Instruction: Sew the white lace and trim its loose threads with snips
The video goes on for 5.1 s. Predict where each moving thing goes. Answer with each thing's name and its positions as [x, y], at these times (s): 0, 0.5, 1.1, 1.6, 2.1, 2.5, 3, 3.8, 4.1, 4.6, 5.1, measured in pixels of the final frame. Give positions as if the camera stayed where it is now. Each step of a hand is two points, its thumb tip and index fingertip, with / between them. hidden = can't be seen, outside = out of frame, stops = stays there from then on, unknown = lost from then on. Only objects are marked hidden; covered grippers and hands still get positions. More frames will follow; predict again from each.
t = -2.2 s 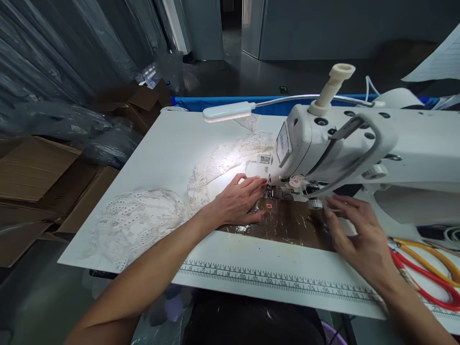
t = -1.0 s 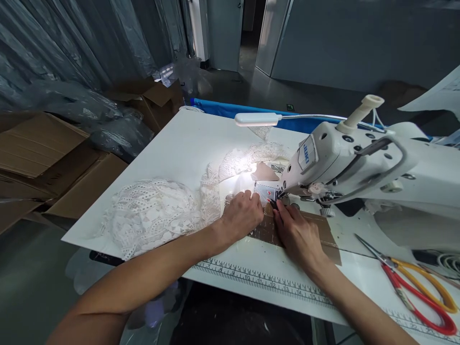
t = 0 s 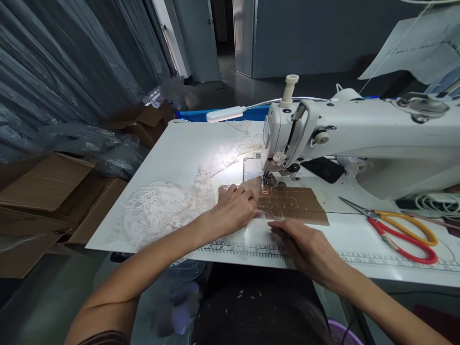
blue thread snips: [279, 231] [275, 198] [263, 203] [259, 201] [260, 190] [295, 206] [286, 209] [272, 202] [272, 203] stops
sheer white fabric piece: [257, 217] [254, 210] [251, 208] [251, 206] [250, 206] [248, 199] [261, 210] [244, 203] [244, 192] [245, 197] [243, 197]
tan paper template: [252, 187] [249, 189] [261, 192] [261, 191] [260, 192] [277, 207] hidden hidden hidden hidden hidden
left hand: [260, 214]/[254, 210] [255, 211]/[242, 207] [256, 208]/[256, 192] [255, 208]/[259, 186] [255, 203]/[257, 183] [248, 184]/[243, 170] [263, 210]/[264, 193] [247, 184]/[248, 182] [257, 194]/[240, 174] [258, 196]/[257, 187] [257, 198]/[256, 189]
right hand: [283, 237]/[268, 228] [264, 196]/[265, 207] [268, 199]/[268, 219] [260, 200]/[262, 216] [263, 202]/[263, 208] [284, 206]/[282, 207] [272, 210]/[271, 214] [252, 204]/[256, 211] [254, 203]/[254, 214] [255, 204]/[252, 211] [272, 205]/[264, 223]

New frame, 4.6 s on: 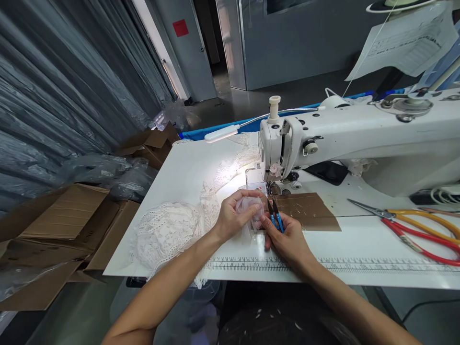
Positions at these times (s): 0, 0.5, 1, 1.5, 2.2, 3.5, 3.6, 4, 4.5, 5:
blue thread snips: [276, 217] [276, 217] [272, 220] [272, 219] [271, 215] [268, 212] [268, 212] [268, 211] [305, 208] [305, 208]
sheer white fabric piece: [250, 210] [248, 210] [249, 211] [250, 212] [251, 211] [252, 213] [252, 213] [252, 213] [250, 210] [229, 207]
left hand: [263, 207]/[261, 199] [262, 210]/[260, 201] [262, 210]/[261, 202] [262, 212]/[261, 201] [263, 214]/[261, 200] [264, 216]/[263, 203] [264, 216]/[263, 203] [264, 216]/[263, 202] [241, 187]/[249, 187] [225, 177]/[230, 170]
right hand: [261, 216]/[260, 222] [278, 216]/[273, 234] [275, 217]/[272, 243] [277, 215]/[269, 235] [275, 210]/[272, 234] [271, 211]/[269, 232] [272, 212]/[269, 232] [272, 212]/[269, 233] [262, 253]/[252, 247] [216, 263]/[210, 259]

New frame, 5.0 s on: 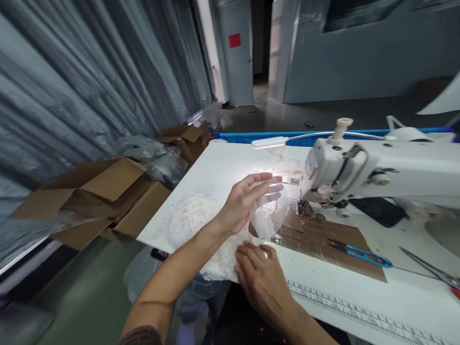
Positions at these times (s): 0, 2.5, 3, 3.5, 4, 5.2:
white lace piece: hidden hidden [254, 242] [257, 252] [329, 314] [262, 338]
white lace piece: hidden hidden hidden hidden [238, 248] [250, 271]
chain of white lace pieces: [252, 171] [252, 171] [252, 171] [217, 181] [242, 218] [257, 221]
left hand: [273, 183]/[276, 177] [151, 337]/[137, 318] [246, 267]/[245, 248] [238, 221]/[239, 208] [234, 290]/[245, 291] [248, 282]/[247, 272]
right hand: [236, 262]/[231, 256] [267, 263]/[257, 234] [269, 254]/[267, 232] [279, 244]/[283, 261] [336, 299]/[324, 293] [263, 323]/[253, 321]

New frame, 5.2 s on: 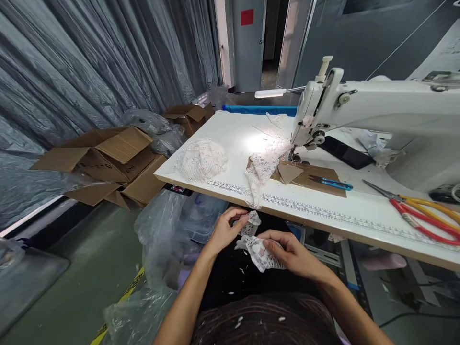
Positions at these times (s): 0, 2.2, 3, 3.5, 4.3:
tan paper template: [290, 172] [325, 176] [332, 174] stops
white lace piece: [260, 252] [234, 258] [241, 260] [226, 254] [184, 189]
left hand: [249, 220]/[249, 216] [250, 221]/[251, 219] [229, 240]/[231, 245] [217, 244]/[214, 245] [172, 182]/[176, 183]
right hand: [262, 241]/[252, 245] [310, 185]/[305, 173] [253, 245]/[252, 250] [242, 247]/[246, 255] [211, 172]/[215, 178]

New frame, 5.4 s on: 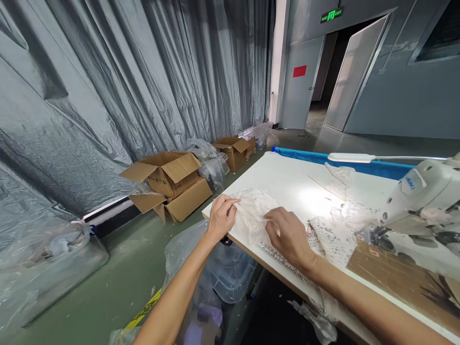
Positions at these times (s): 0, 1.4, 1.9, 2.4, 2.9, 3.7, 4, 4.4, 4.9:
blue thread snips: outside outside outside outside [458, 303] outside outside outside outside
white lace piece: [253, 213] [261, 209] [258, 204] stops
white lace piece: [316, 321] [316, 321] [318, 330] outside outside outside outside outside outside
white lace piece: hidden hidden hidden hidden [331, 281] outside outside stops
chain of white lace pieces: [332, 240] [332, 240] [332, 240] [332, 240] [332, 240] [349, 277] stops
left hand: [234, 205]/[240, 201] [269, 227]/[270, 200] [320, 336]/[306, 308] outside/[325, 329] outside outside outside outside outside
right hand: [271, 220]/[264, 220] outside/[456, 297] unknown

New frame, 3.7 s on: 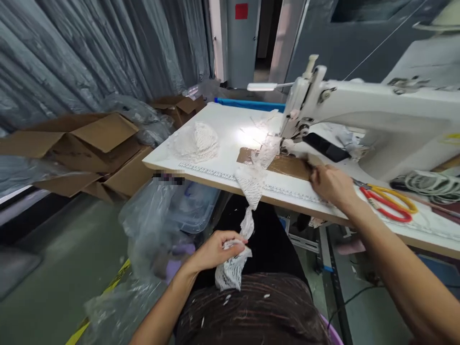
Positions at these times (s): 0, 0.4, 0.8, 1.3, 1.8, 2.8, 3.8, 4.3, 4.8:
blue thread snips: [311, 166] [305, 198] [248, 236] [241, 235] [266, 224] [287, 218] [276, 224] [272, 202] [249, 217]
white lace piece: [231, 268] [231, 262] [228, 250] [228, 251] [218, 233] hidden hidden hidden hidden
white lace piece: [247, 225] [243, 212] [243, 212] [243, 212] [243, 212] [257, 214] [251, 225] [252, 258] [224, 267]
chain of white lace pieces: [257, 171] [257, 170] [257, 170] [257, 170] [257, 170] [257, 170] [257, 170] [255, 189] [264, 177]
left hand: [247, 248]/[248, 248] [239, 242]/[240, 244] [238, 240]/[238, 245] [237, 238]/[236, 244] [236, 218]/[233, 210] [258, 215]/[258, 215] [258, 220]/[258, 216] [260, 251]/[260, 256] [233, 241]/[235, 240]
right hand: [313, 175]/[313, 177] [308, 203]/[307, 209] [252, 234]/[251, 256] [243, 234]/[240, 247] [260, 223]/[258, 228] [277, 215]/[273, 213] [264, 225]/[262, 225] [260, 200]/[261, 205] [251, 213]/[244, 230]

